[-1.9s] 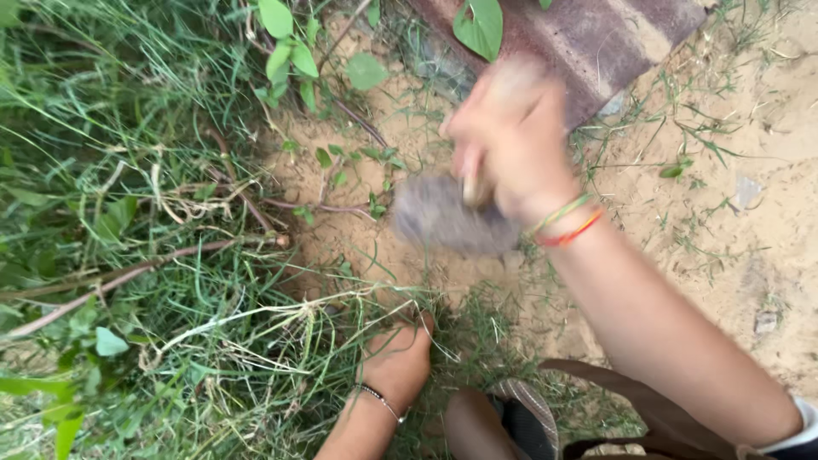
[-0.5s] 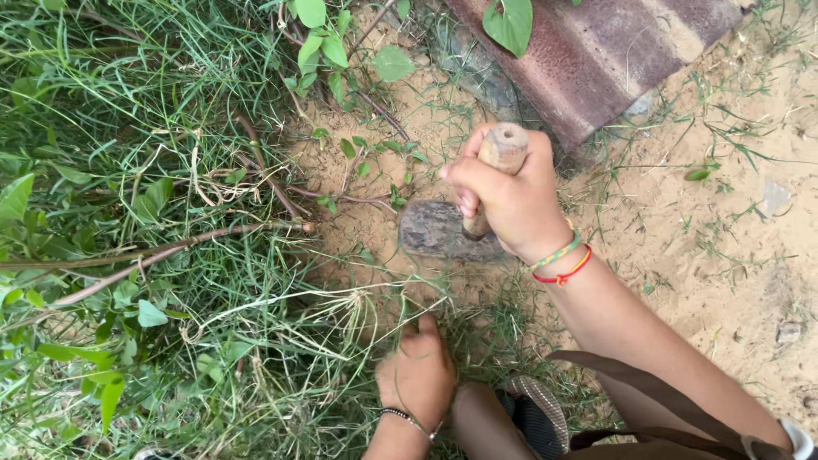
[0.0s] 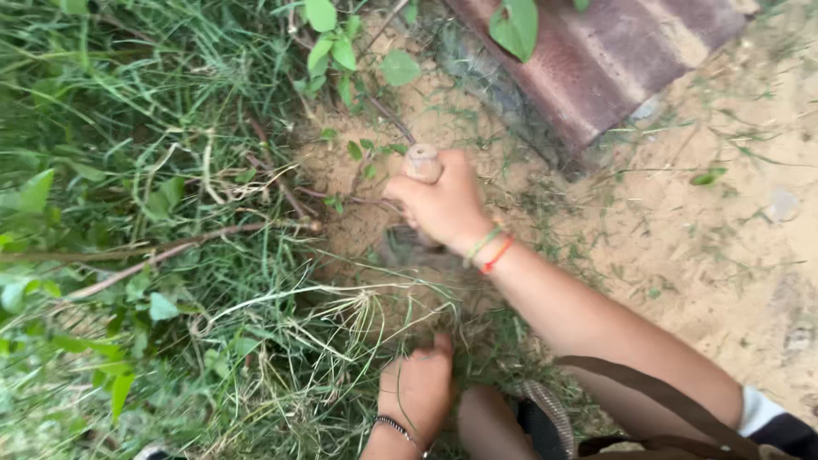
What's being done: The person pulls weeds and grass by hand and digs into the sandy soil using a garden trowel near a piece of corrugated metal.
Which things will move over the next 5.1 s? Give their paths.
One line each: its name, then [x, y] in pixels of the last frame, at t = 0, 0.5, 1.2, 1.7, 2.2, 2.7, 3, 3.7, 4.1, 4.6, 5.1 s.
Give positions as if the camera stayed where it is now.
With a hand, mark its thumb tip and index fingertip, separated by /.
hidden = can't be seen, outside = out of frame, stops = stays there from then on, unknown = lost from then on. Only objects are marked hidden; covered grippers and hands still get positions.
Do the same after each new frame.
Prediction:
wooden-handled garden trowel: [422, 227] [496, 201] [490, 233] [601, 227] [611, 225] [539, 253] [590, 219] [576, 212] [512, 284] [558, 257] [729, 288]
bunch of long grass and weeds: [332, 355] [311, 320] [338, 358] [369, 344] [344, 334] [337, 337] [333, 333] [319, 297] [336, 307] [329, 284] [333, 270]
left hand: [437, 367]/[437, 348] [400, 279]/[406, 237] [455, 348]/[451, 279] [515, 354]/[517, 319] [428, 351]/[440, 345] [415, 362]/[430, 347] [448, 361]/[437, 311] [422, 349]/[434, 344] [425, 376]/[436, 367] [425, 362]/[428, 358] [428, 359]/[462, 348]
right hand: [389, 184]/[402, 193] [493, 125]/[516, 126] [472, 181]/[493, 190] [623, 172]/[642, 186] [661, 150]/[680, 170] [553, 196]/[567, 195] [627, 137]/[645, 156] [609, 124]/[631, 131] [537, 223]/[547, 227] [605, 199]/[616, 208] [789, 210]/[810, 235]

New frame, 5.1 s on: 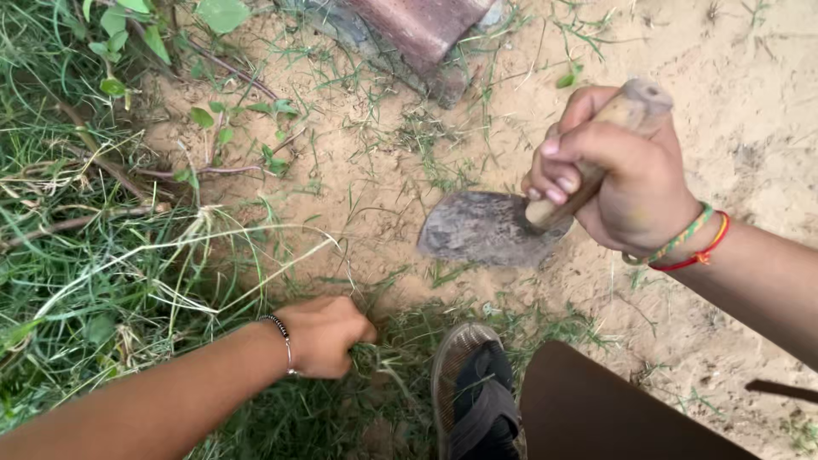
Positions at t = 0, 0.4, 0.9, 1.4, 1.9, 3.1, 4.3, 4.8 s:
wooden-handled garden trowel: [537, 215] [444, 268] [444, 301] [450, 292] [483, 251] [439, 330] [445, 325] [436, 333]
bunch of long grass and weeds: [217, 287] [237, 307] [241, 303] [248, 311] [242, 317] [239, 312] [245, 320] [239, 328]
left hand: [336, 357]/[373, 339] [358, 381]/[367, 365] [350, 369]/[363, 359] [342, 367]/[359, 351] [343, 370]/[355, 357] [331, 366]/[337, 363] [336, 374]/[345, 364] [332, 381]/[342, 368]
right hand: [560, 138]/[578, 155] [481, 232]/[495, 230] [467, 252]/[480, 250] [458, 262]/[465, 261] [502, 232]/[513, 240] [425, 333]/[441, 336] [483, 285]/[498, 297] [478, 301]/[493, 311]

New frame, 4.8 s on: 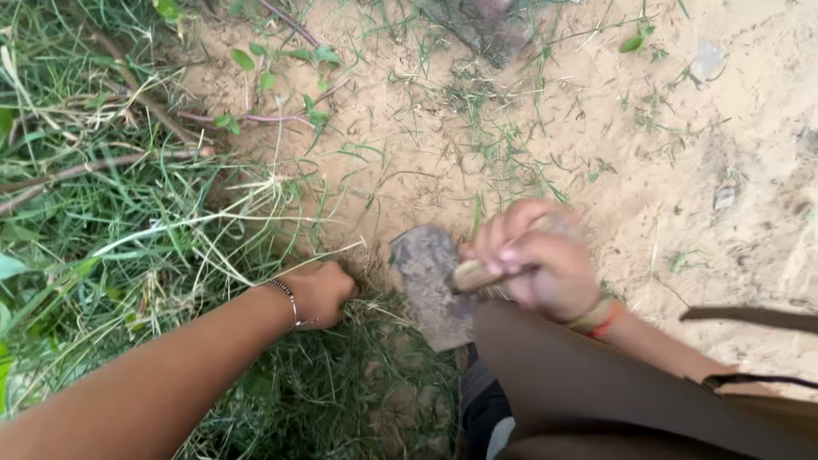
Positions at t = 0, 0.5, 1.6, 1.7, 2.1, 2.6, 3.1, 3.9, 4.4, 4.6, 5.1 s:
wooden-handled garden trowel: [463, 279] [448, 293] [455, 292] [479, 271] [438, 285] [473, 209] [368, 173] [345, 227] [335, 187] [339, 174] [197, 136]
bunch of long grass and weeds: [243, 249] [244, 255] [239, 245] [231, 248] [220, 237] [61, 187] outside outside outside outside outside
left hand: [337, 312]/[348, 301] [339, 320]/[349, 307] [329, 307]/[343, 297] [328, 308]/[339, 298] [324, 296]/[336, 286] [185, 241]/[180, 219] outside outside outside outside outside
right hand: [516, 248]/[531, 261] [489, 274]/[507, 282] [475, 269]/[488, 281] [541, 223]/[560, 248] [487, 258]/[499, 266] [574, 142]/[596, 175] [519, 62]/[552, 91] [414, 182]/[441, 202] [411, 127]/[444, 146] [418, 97]/[453, 137] [226, 65]/[256, 87]

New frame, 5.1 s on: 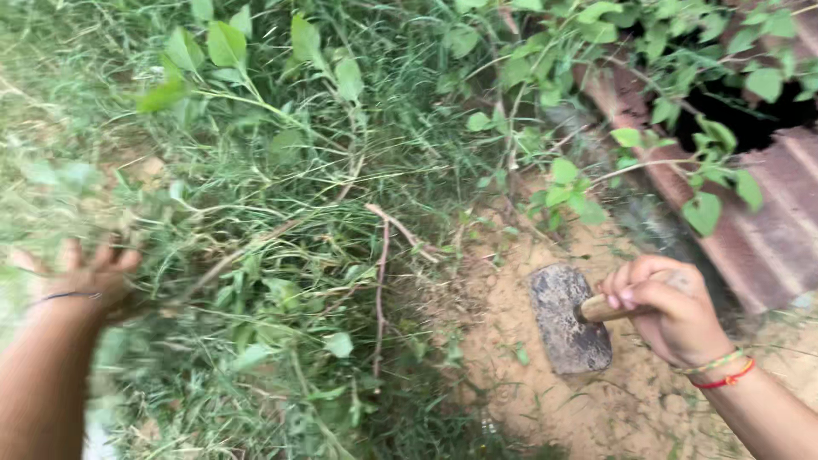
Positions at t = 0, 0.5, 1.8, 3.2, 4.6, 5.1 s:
wooden-handled garden trowel: [588, 310] [562, 311] outside outside outside outside
small clump of loose grass clippings: hidden hidden hidden [787, 358] [750, 416] [726, 329]
left hand: [135, 283]/[143, 242] [307, 188]/[289, 139] [738, 361]/[748, 350] [782, 383]/outside [789, 429]/[755, 434] [718, 357]/[749, 328]
right hand: [631, 293]/[642, 305] [586, 281]/[584, 289] outside outside outside outside

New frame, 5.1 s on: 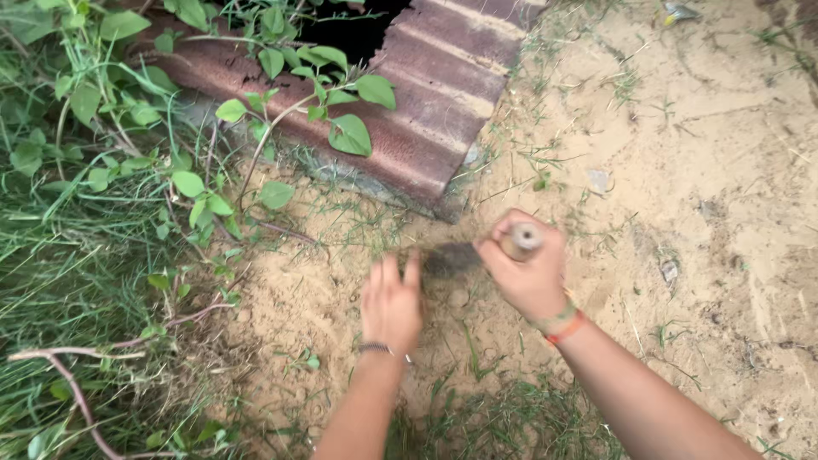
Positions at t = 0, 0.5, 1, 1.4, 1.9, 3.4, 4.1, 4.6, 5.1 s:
wooden-handled garden trowel: [478, 254] [569, 274] [408, 204] [491, 233] [592, 266] [450, 322] [745, 369] [698, 369] [682, 355]
small clump of loose grass clippings: [399, 256] [417, 261] [399, 292] [427, 306] [424, 270] [449, 421] [580, 413] [581, 414] [575, 429]
left hand: [405, 287]/[412, 242] [437, 286]/[423, 268] [402, 301]/[398, 288] [434, 334]/[440, 307] [438, 301]/[440, 285] outside [580, 459]/[593, 436] [594, 446]/[585, 438] [580, 457]/[591, 450]
right hand: [480, 235]/[491, 244] [586, 234]/[595, 240] [408, 188]/[427, 205] [499, 177]/[509, 186] [607, 213]/[627, 222] [444, 298]/[455, 305] [761, 312]/[797, 329] [735, 302]/[733, 316] [684, 297]/[693, 310]

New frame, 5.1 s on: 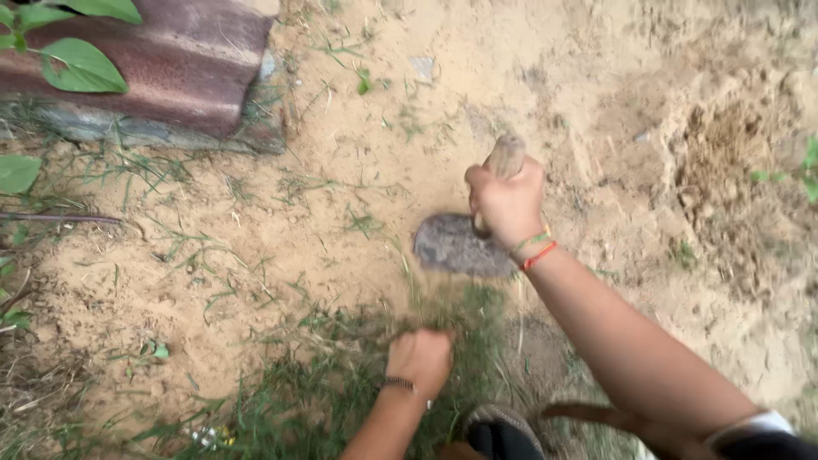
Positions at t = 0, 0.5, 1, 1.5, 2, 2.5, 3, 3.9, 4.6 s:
wooden-handled garden trowel: [478, 227] [481, 235] [440, 262] [454, 270] [460, 210] [450, 236] [436, 252] [446, 260] [400, 281]
small clump of loose grass clippings: [432, 326] [433, 337] [430, 342] [404, 359] [250, 308] [344, 354] [272, 369] [376, 369] [383, 391]
left hand: [440, 348]/[451, 338] [442, 355]/[446, 347] [442, 360]/[445, 358] [418, 386]/[418, 380] [234, 321]/[223, 287] [412, 394]/[393, 341] [241, 391]/[273, 353] [387, 442]/[399, 403] [399, 432]/[402, 425]
right hand: [470, 170]/[477, 181] [469, 178]/[475, 180] [406, 204]/[410, 192] [418, 209]/[427, 214] [450, 142]/[467, 144] [435, 180]/[453, 176] [419, 225]/[429, 215] [439, 216]/[458, 222] [372, 226]/[377, 237]

